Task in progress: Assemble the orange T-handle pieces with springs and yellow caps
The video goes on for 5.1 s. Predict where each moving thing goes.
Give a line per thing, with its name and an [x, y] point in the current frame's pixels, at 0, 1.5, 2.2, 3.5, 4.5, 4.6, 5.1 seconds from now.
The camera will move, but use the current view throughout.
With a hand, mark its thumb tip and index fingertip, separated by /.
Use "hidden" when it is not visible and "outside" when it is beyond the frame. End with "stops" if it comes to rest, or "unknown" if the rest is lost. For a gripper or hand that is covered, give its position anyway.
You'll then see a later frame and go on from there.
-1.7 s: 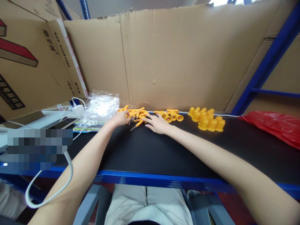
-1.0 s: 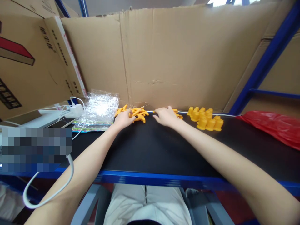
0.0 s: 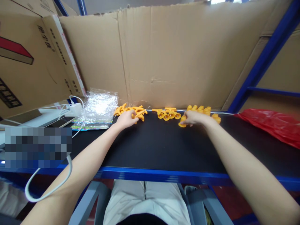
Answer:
orange T-handle corkscrew: [134, 116] [145, 121] stops
left hand: [137, 119]/[136, 116] [142, 124]/[143, 121] stops

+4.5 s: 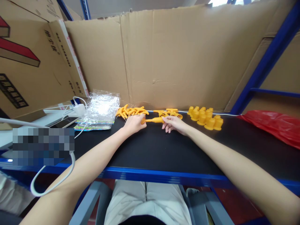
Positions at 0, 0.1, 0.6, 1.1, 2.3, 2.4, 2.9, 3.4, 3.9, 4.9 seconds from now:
orange T-handle corkscrew: [146, 121] [146, 121] [146, 120] [146, 120] [147, 120] [147, 120] [147, 118] [156, 105] [154, 109] [155, 110]
yellow plastic cap: [159, 120] [159, 120] [158, 119] [158, 119] [159, 120] [159, 120] [160, 118] [165, 107] [157, 114] [156, 115]
left hand: [144, 123]/[144, 120] [144, 123]/[144, 119] [144, 123]/[145, 119] [145, 123]/[145, 118] [147, 122]/[145, 118] [147, 122]/[145, 118] [148, 121]/[147, 114] [142, 120]/[144, 109] [140, 122]/[142, 116] [137, 113]/[135, 103]
right hand: [161, 118]/[164, 122] [161, 118]/[163, 122] [161, 121]/[161, 116] [161, 121]/[162, 116] [161, 120]/[162, 119] [161, 120]/[163, 119] [163, 118]/[164, 116] [163, 111]/[163, 105] [157, 116]/[156, 112] [194, 114]/[198, 115]

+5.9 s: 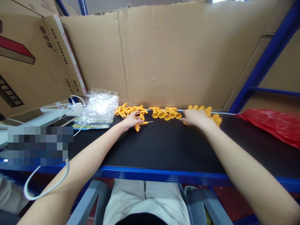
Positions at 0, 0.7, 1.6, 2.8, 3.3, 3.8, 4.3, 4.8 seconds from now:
orange T-handle corkscrew: [140, 125] [145, 124] [145, 124] [145, 120] [144, 119] stops
yellow plastic cap: [186, 121] [164, 121] [166, 123] [159, 120] [157, 119] stops
left hand: [144, 121]/[141, 113] [145, 123]/[144, 117] [144, 126]/[143, 124] [144, 124]/[145, 119] [143, 122]/[144, 117] stops
right hand: [181, 119]/[184, 117] [168, 119]/[163, 113] [170, 126]/[166, 119] [161, 123]/[159, 114] [162, 119]/[160, 117] [161, 122]/[160, 115] [161, 119]/[163, 117] [161, 116]/[164, 121]

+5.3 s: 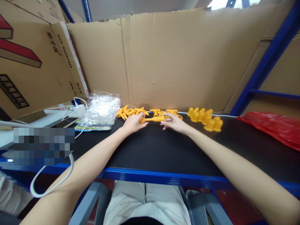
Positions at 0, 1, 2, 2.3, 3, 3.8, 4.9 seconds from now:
orange T-handle corkscrew: [145, 120] [146, 121] [146, 120] [146, 121] [155, 104] [153, 109] [155, 109]
yellow plastic cap: [158, 119] [159, 120] [159, 120] [159, 120] [166, 106] hidden [158, 116]
left hand: [147, 123]/[145, 117] [148, 123]/[145, 118] [148, 123]/[145, 118] [148, 123]/[145, 118] [139, 122]/[140, 115] [137, 122]/[138, 120] [134, 114]/[134, 113]
right hand: [161, 123]/[161, 116] [161, 121]/[161, 119] [161, 121]/[161, 118] [161, 121]/[162, 119] [163, 111]/[164, 104] [154, 115]/[152, 113] [158, 121]/[158, 111]

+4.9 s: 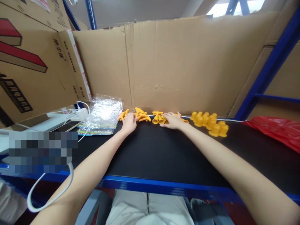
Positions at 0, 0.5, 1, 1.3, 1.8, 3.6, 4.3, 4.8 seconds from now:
orange T-handle corkscrew: [138, 111] [138, 111] [139, 114] [138, 120] [141, 121] [141, 125] [147, 128] [147, 128]
yellow plastic cap: [215, 130] [215, 130] [215, 130] [215, 130] [215, 130] [175, 129] [173, 128] [169, 130]
left hand: [136, 118]/[136, 117] [138, 117]/[138, 115] [139, 119]/[136, 113] [142, 120]/[134, 112] [141, 119]/[141, 115] [140, 127]/[137, 124] [147, 130]/[142, 126] [147, 131]/[148, 125]
right hand: [160, 125]/[160, 115] [161, 123]/[163, 116] [167, 118]/[168, 113] [177, 123]/[175, 123] [176, 126]/[173, 124] [172, 133]/[175, 130] [175, 131]/[173, 124] [173, 134]/[169, 127]

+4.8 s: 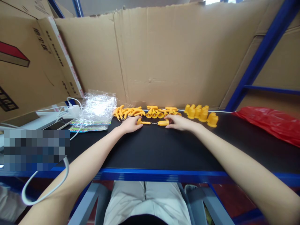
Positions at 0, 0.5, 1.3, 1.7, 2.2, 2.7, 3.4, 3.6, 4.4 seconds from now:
yellow plastic cap: [164, 123] [158, 122] [159, 120] [159, 120] [158, 120] stops
right hand: [167, 126]/[164, 120] [161, 126]/[159, 121] [161, 122]/[159, 118] [161, 116]/[160, 119] [160, 118]/[162, 122] [160, 121]/[158, 112] [161, 119]/[159, 115] stops

